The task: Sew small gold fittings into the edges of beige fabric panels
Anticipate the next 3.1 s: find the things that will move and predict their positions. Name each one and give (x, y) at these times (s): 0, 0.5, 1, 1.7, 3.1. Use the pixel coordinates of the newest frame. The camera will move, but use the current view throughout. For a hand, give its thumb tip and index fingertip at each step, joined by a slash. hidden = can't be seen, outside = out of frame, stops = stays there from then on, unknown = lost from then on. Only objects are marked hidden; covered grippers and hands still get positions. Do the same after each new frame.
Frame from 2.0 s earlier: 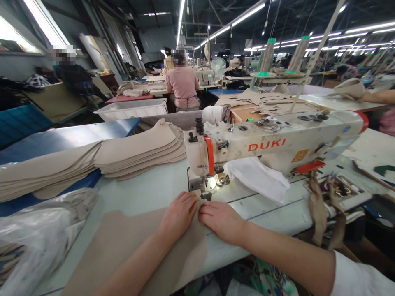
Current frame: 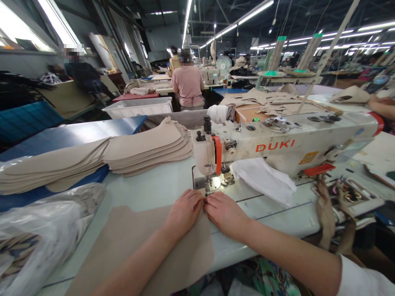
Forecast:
beige fabric panel: (148, 245) (149, 243) (162, 221) (164, 213) (161, 219)
left hand: (202, 200)/(205, 203) (203, 200)/(208, 202) (210, 187)/(213, 188) (209, 183)/(212, 185) (206, 191)/(211, 185)
right hand: (206, 213)/(205, 210) (207, 213)/(206, 211) (214, 198)/(212, 197) (213, 194)/(211, 194) (212, 202)/(211, 200)

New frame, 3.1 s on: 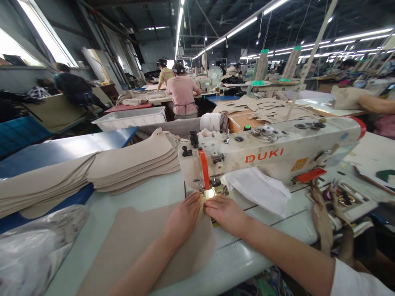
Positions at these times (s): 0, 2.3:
beige fabric panel: (149, 243) (36, 217)
left hand: (200, 205)/(204, 198) (2, 219)/(20, 185)
right hand: (206, 217)/(205, 215) (219, 234)/(208, 231)

